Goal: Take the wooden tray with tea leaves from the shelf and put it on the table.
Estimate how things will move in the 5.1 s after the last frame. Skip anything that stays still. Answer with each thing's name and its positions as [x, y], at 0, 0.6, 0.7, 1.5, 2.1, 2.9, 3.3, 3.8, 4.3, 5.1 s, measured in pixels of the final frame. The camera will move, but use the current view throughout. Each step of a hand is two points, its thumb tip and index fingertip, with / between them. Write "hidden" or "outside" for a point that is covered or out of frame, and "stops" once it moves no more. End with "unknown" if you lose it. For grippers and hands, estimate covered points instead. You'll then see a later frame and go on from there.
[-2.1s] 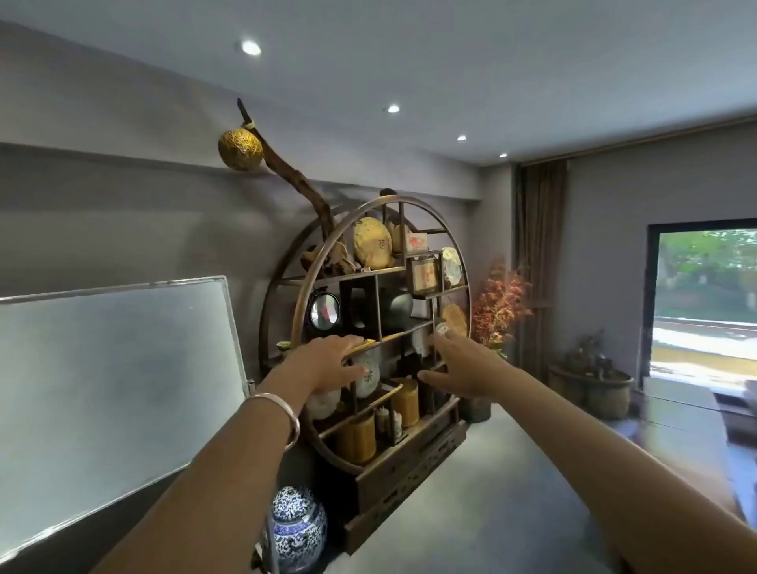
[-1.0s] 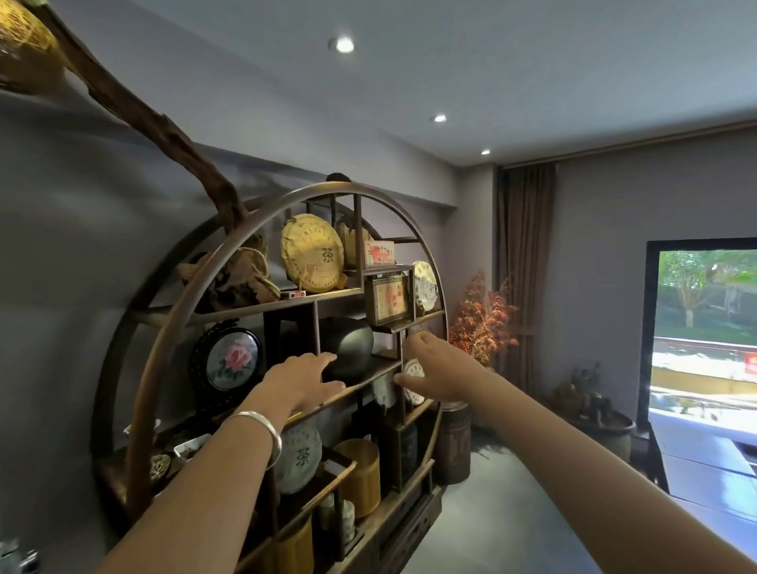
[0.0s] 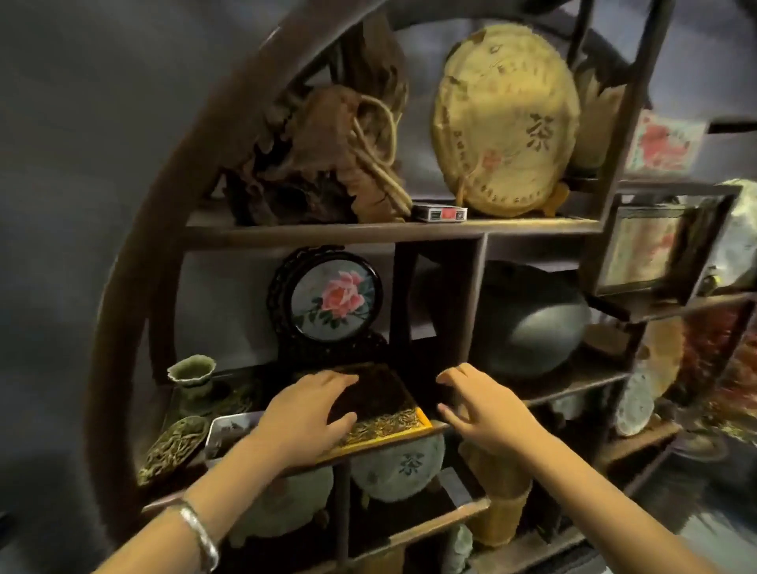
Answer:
square wooden tray: [369, 408] [369, 408] [350, 405] [353, 414] [360, 434] [359, 440] [370, 472] [358, 460] [359, 464] [534, 561]
loose dried tea leaves: [373, 412] [373, 412] [350, 406] [354, 415] [361, 434] [359, 441] [371, 472] [359, 459] [360, 463] [535, 562]
left hand: [360, 410]/[362, 366] [316, 505]/[313, 476] [313, 495]/[310, 467] [311, 478]/[312, 471] [317, 510]/[315, 499] [296, 462]/[300, 492] [301, 497]/[318, 524] [287, 485]/[301, 516] [282, 487]/[297, 520] [440, 535]/[460, 569]
right hand: [436, 403]/[435, 375] [420, 455]/[415, 433] [419, 451]/[414, 432] [420, 441]/[419, 437] [432, 426]/[425, 443] [415, 419]/[403, 438] [432, 442]/[419, 469] [420, 432]/[408, 454] [430, 442]/[415, 462] outside

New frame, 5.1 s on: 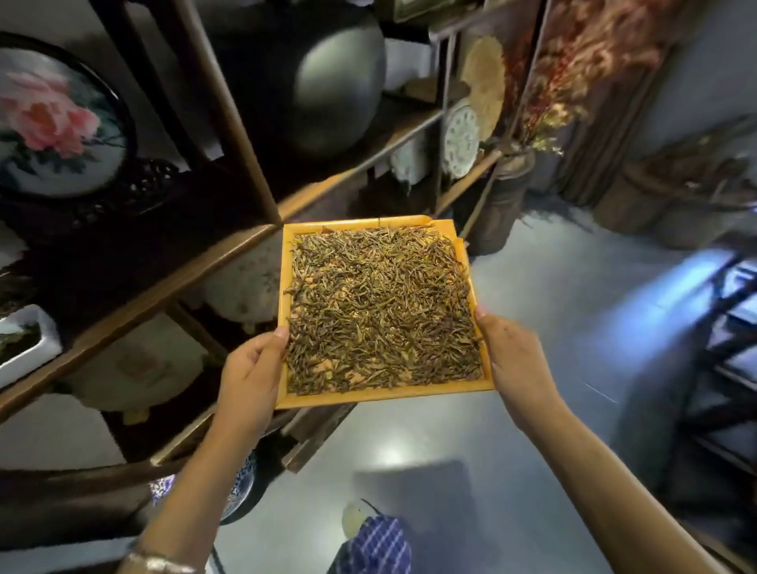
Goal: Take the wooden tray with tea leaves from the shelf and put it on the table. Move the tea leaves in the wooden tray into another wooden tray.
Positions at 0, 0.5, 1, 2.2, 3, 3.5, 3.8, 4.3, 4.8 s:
square wooden tray: [380, 310] outside hidden hidden hidden hidden hidden hidden hidden
loose dried tea leaves: [380, 310] outside hidden hidden hidden hidden hidden hidden hidden
left hand: [282, 326]/[311, 344] [663, 444]/[688, 493] outside unknown
right hand: [475, 305]/[458, 329] outside unknown

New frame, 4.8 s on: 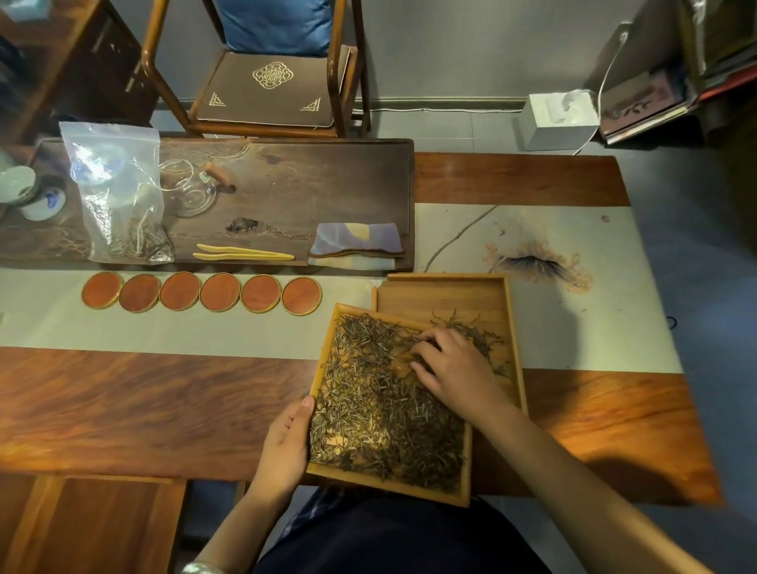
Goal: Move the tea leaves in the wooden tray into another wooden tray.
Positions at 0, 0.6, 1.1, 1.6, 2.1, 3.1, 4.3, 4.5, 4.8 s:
square wooden tray: [393, 401] [387, 405] [386, 408] [386, 411] [387, 410] [389, 413] [381, 409] stops
loose dried tea leaves: [386, 406] [379, 417] [377, 420] [372, 424] [370, 424] [371, 429] [365, 430] [361, 430] [365, 437]
left hand: [309, 398]/[336, 399] [304, 405]/[332, 404] [303, 408]/[332, 409] [301, 410]/[330, 410] [304, 409]/[333, 410] [304, 407]/[334, 407] [297, 406]/[324, 408] stops
right hand: [414, 366]/[417, 352] [460, 349]/[452, 338] [437, 400]/[435, 379] [468, 347]/[457, 337] [413, 412]/[418, 380] [369, 379]/[359, 347] [448, 366]/[448, 359] [421, 410]/[421, 392] [441, 387]/[431, 373]

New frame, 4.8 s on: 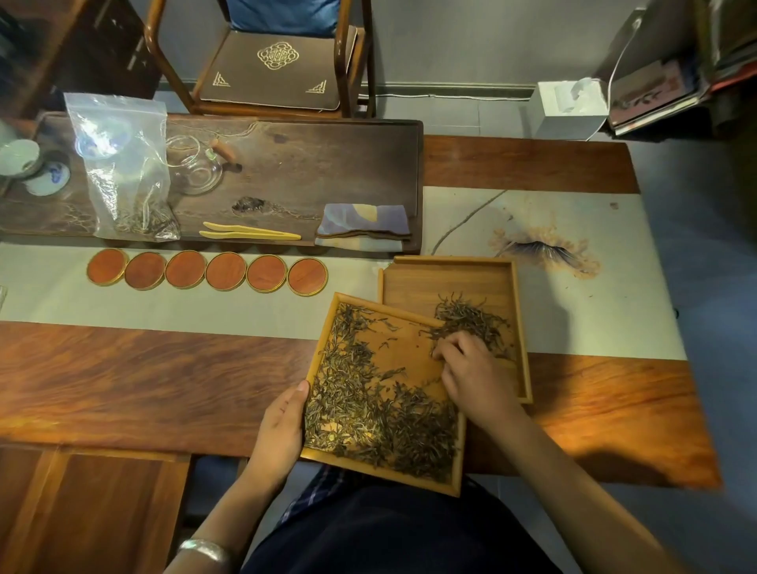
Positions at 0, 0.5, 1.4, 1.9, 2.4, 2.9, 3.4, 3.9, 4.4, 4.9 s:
loose dried tea leaves: [371, 414] [366, 416] [373, 413] [365, 409] [374, 419] [366, 422] [353, 415] stops
right hand: [447, 367]/[437, 354] [455, 344]/[446, 333] [434, 345]/[432, 334] [395, 387]/[382, 365] [447, 351]/[441, 334] [405, 394]/[412, 372] [421, 392]/[415, 382] [422, 375]/[413, 364] [436, 361]/[429, 343] [419, 358]/[418, 338]

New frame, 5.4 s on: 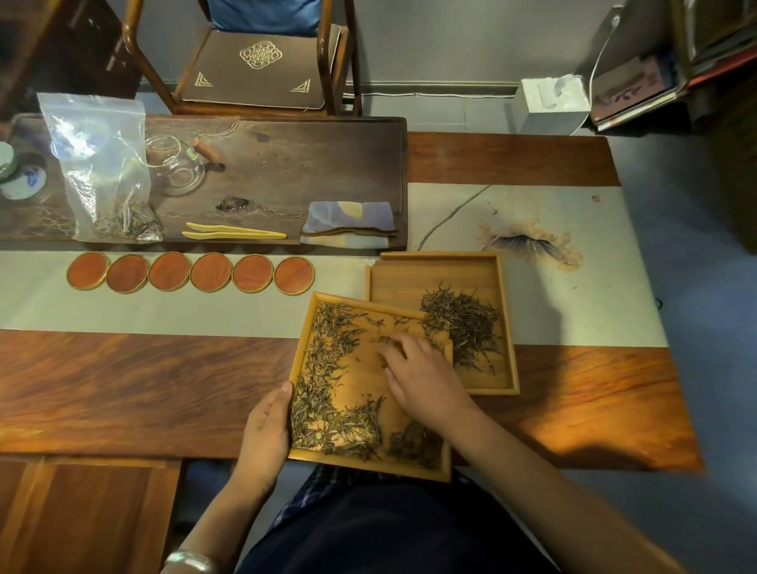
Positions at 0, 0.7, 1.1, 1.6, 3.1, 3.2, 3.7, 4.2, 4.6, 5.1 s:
loose dried tea leaves: [342, 411] [338, 416] [333, 419] [333, 410] [458, 319] stops
right hand: [389, 370]/[381, 346] [376, 365]/[372, 345] [427, 342]/[417, 327] [348, 370]/[344, 334] [384, 421]/[375, 403] [404, 396]/[393, 376] [445, 331]/[438, 317] [345, 416]/[329, 393] [414, 359]/[409, 343] [443, 333]/[441, 324]

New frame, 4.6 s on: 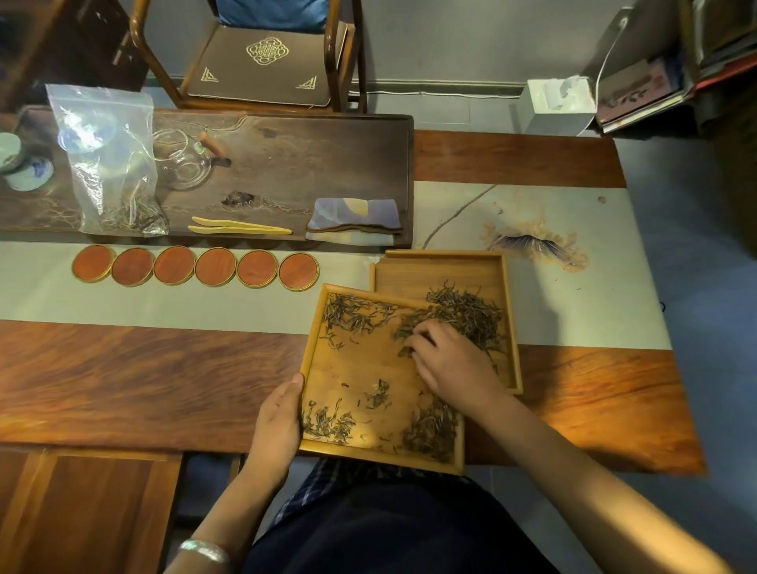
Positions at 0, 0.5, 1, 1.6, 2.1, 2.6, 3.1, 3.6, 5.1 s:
left hand: [297, 374]/[323, 385] [292, 375]/[318, 386] [301, 376]/[325, 387] [294, 380]/[318, 394] [285, 376]/[310, 387] [296, 377]/[320, 389] [289, 380]/[314, 392] [289, 382]/[314, 393] [281, 381]/[308, 395]
right hand: [417, 357]/[412, 341] [447, 332]/[445, 323] [356, 353]/[342, 325] [447, 345]/[441, 327] [422, 403]/[421, 380] [440, 353]/[434, 339] [437, 331]/[434, 321] [424, 355]/[424, 351] [460, 322]/[457, 322]

